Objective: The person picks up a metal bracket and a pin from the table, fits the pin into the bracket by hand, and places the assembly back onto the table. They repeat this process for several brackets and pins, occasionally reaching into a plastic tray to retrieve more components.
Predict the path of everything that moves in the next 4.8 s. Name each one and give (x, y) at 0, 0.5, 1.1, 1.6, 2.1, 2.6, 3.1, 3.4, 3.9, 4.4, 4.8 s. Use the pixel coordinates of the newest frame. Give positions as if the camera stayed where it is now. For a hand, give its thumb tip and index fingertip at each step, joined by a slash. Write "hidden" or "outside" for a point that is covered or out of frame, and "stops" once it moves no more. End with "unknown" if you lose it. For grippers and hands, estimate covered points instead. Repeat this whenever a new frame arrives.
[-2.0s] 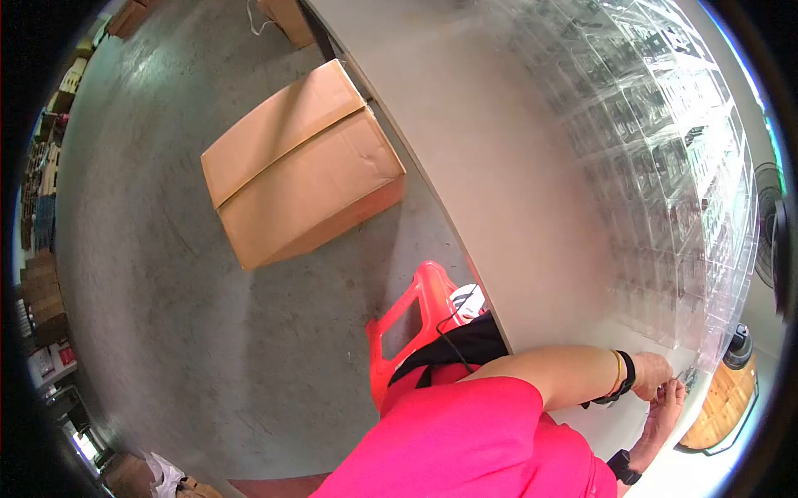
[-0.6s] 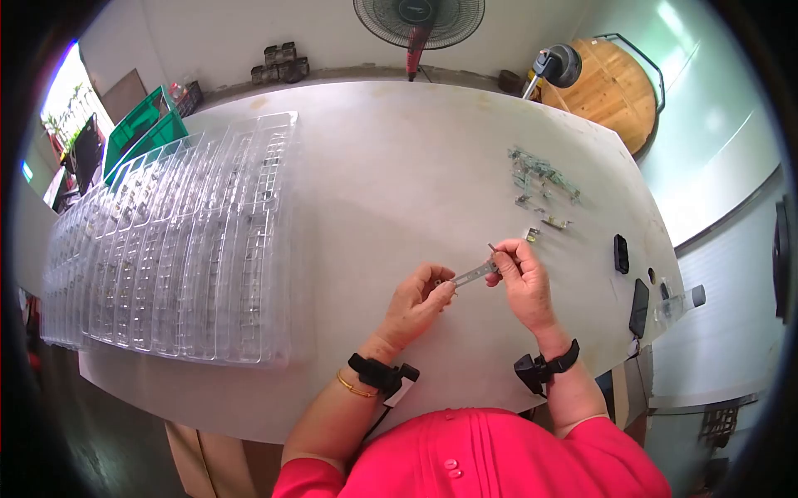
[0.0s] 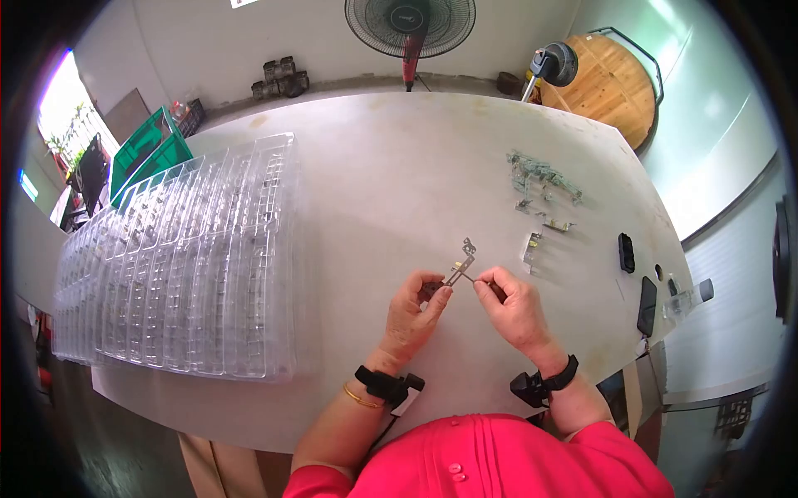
bent metal bracket: (458, 271) (459, 275) (440, 279) (434, 278) (436, 273) (446, 282) (139, 275) (122, 282) hidden hidden hidden
thin metal pin tool: (470, 279) (466, 278) (474, 282) (481, 286) stops
left hand: (449, 291)/(441, 281) (449, 293)/(442, 280) (438, 284)/(433, 282) (436, 287)/(424, 285) (437, 280)/(424, 280) (439, 297)/(424, 296) (142, 295)/(139, 298) (125, 297)/(120, 301) (139, 299)/(134, 303) (132, 297)/(127, 304) (435, 365)/(424, 361)
right hand: (481, 284)/(484, 282) (472, 287)/(475, 287) (481, 286)/(482, 292) (486, 290)/(486, 293) (486, 291)/(487, 294) (492, 288)/(492, 293) (490, 290)/(491, 294) stops

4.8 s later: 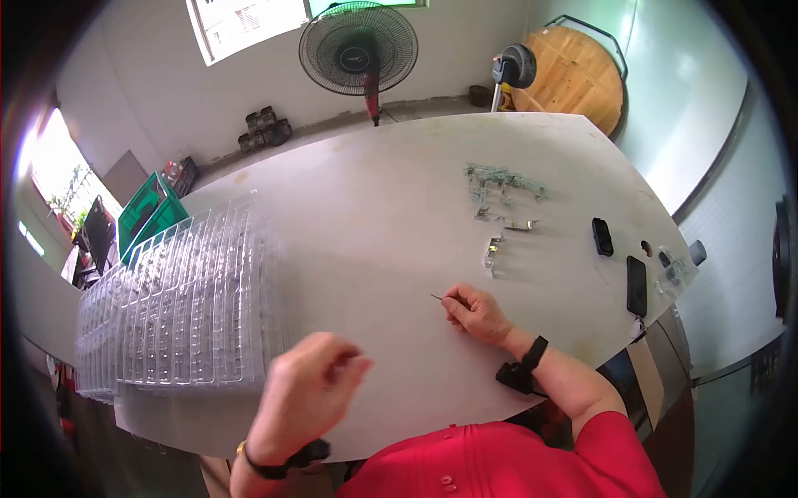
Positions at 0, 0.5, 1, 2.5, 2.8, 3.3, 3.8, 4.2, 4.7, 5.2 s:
bent metal bracket: (491, 255) (490, 247) (414, 283) (394, 307) (395, 307) (397, 306) (397, 307) (398, 307) (396, 310) (414, 315)
thin metal pin tool: (439, 298) (474, 271) (416, 306) (401, 291) (401, 297) (403, 298) (401, 298) (403, 299) (399, 298) (407, 284)
left hand: (361, 362)/(352, 359) (422, 313)/(423, 320) (393, 297)/(409, 299) (378, 294)/(388, 303) (381, 296)/(387, 302) (383, 296)/(388, 302) (383, 296)/(388, 303) (384, 296)/(389, 304) (395, 302)/(398, 308) (403, 309)/(405, 315)
right hand: (445, 301)/(446, 306) (483, 271)/(486, 269) (426, 309)/(427, 305) (411, 295)/(414, 295) (411, 302)/(414, 300) (412, 303)/(417, 301) (412, 302)/(415, 300) (414, 301)/(418, 300) (410, 303)/(414, 293) (412, 290)/(415, 290)

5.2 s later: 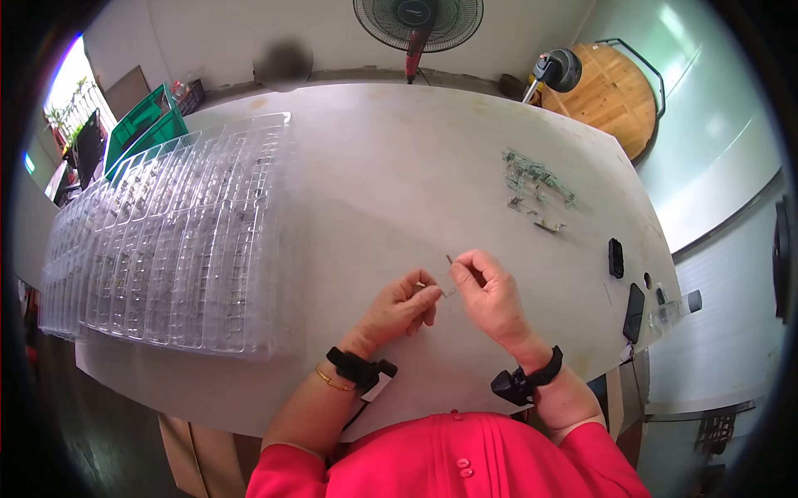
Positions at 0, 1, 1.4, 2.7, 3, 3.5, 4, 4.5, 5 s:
bent metal bracket: (439, 294) (427, 286) (444, 298) (446, 267) (421, 275) (423, 275) (423, 280) (436, 292) (422, 275)
thin metal pin tool: (450, 260) (443, 278) (441, 280) hidden (414, 316) (445, 272) stops
left hand: (437, 287)/(433, 293) (428, 280)/(426, 286) (445, 301)/(437, 296) (411, 267)/(413, 269) (412, 263)/(425, 268) (413, 267)/(424, 264) (421, 274)/(427, 270) (436, 290)/(437, 284) (413, 266)/(419, 266)
right hand: (455, 268)/(456, 269) (457, 282)/(457, 279) (452, 282)/(442, 288) (471, 268)/(470, 262) (439, 314)/(431, 306) (453, 283)/(454, 281) (454, 278)/(456, 275) (450, 279)/(449, 278) (457, 278)/(457, 278)

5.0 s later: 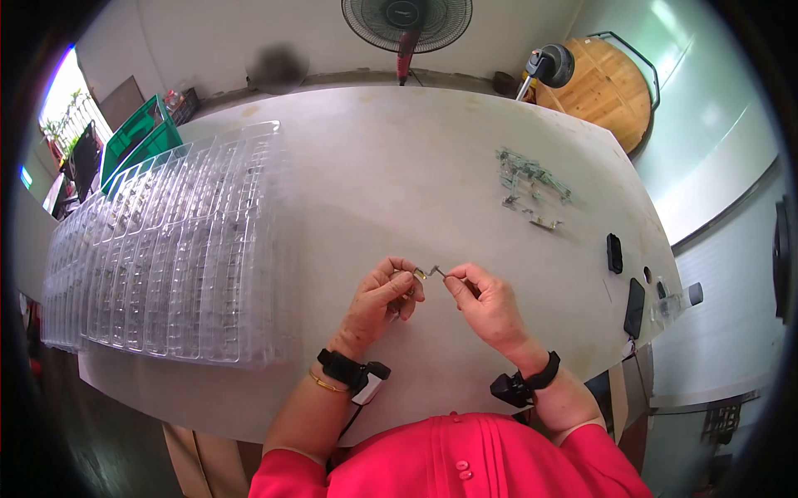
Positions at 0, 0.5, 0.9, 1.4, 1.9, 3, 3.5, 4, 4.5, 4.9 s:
bent metal bracket: (415, 279) (423, 288) (433, 296) (437, 292) (444, 286) (438, 279) (427, 278) (429, 280) (421, 280) (418, 315)
thin metal pin tool: (441, 274) (441, 275) (441, 281) (448, 277) (460, 264) (441, 290) (479, 281) stops
left hand: (406, 270)/(413, 270) (421, 285)/(422, 278) (435, 302)/(433, 289) (434, 299)/(427, 280) (432, 296)/(437, 293) (431, 299)/(426, 281) (429, 286)/(420, 290) (427, 290)/(412, 298) (415, 294)/(406, 290) (415, 335)/(401, 326)
right hand: (451, 280)/(451, 281) (456, 280)/(452, 276) (448, 286)/(440, 289) (453, 280)/(446, 286) (467, 266)/(461, 271) (448, 294)/(451, 292) (488, 285)/(485, 292) (494, 286)/(491, 294) stops

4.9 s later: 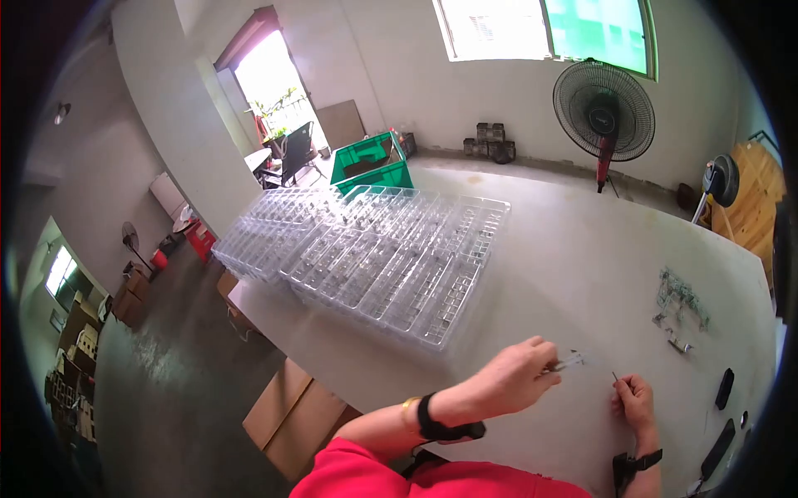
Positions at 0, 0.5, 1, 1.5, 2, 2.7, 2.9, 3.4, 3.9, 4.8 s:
bent metal bracket: (680, 347) (680, 347) (680, 347) (680, 347) (680, 347) (674, 348) (670, 348) (665, 353) (582, 361) (560, 367)
thin metal pin tool: (615, 376) (615, 377) (614, 377) (615, 377) (615, 375) hidden hidden hidden (592, 353) (579, 356)
left hand: (556, 376)/(550, 367) (389, 207)/(378, 211) (395, 215)/(383, 213) (394, 215)/(384, 211) (562, 375)/(561, 358) (581, 367)/(578, 374) (576, 368)/(573, 375) (569, 364)/(568, 371) (568, 354)/(573, 352) (563, 346)/(571, 362)
right hand: (620, 381)/(618, 387) (618, 380)/(618, 386) (618, 381)/(617, 387) (618, 379)/(615, 385) (620, 380)/(615, 386) (663, 358)/(666, 360) (666, 351)/(669, 353) (670, 356)/(672, 359) (594, 360)/(593, 365) (586, 364)/(585, 367)

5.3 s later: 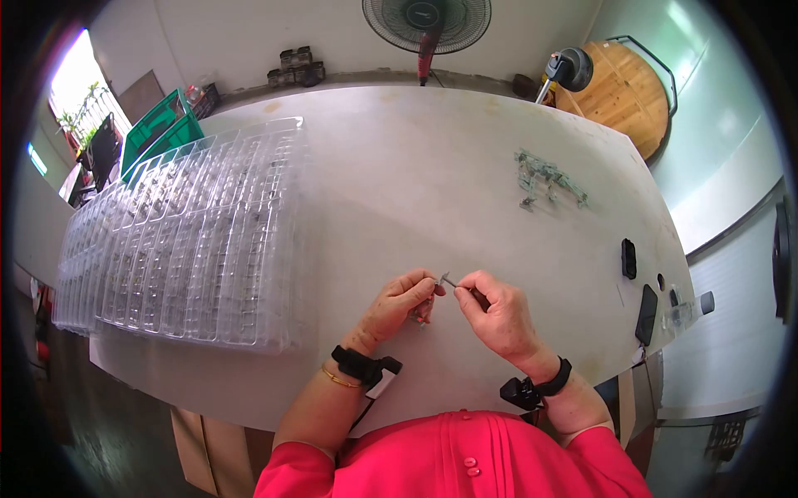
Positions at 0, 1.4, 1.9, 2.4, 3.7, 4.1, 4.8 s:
bent metal bracket: (433, 296) (430, 273) (430, 267) (438, 267) (429, 272) (430, 272) (440, 271)
thin metal pin tool: (450, 284) (453, 256) (453, 252) (444, 255) (448, 254) (449, 255) (449, 263)
left hand: (429, 278)/(441, 293) (428, 252)/(437, 266) (428, 250)/(435, 262) (437, 263)/(439, 273) (424, 252)/(433, 262) (425, 254)/(433, 265) (438, 273)/(442, 276)
right hand: (462, 291)/(466, 290) (467, 259)/(468, 264) (464, 257)/(462, 266) (456, 259)/(450, 256) (461, 258)/(460, 259) (461, 260)/(462, 262) (461, 260)/(453, 268)

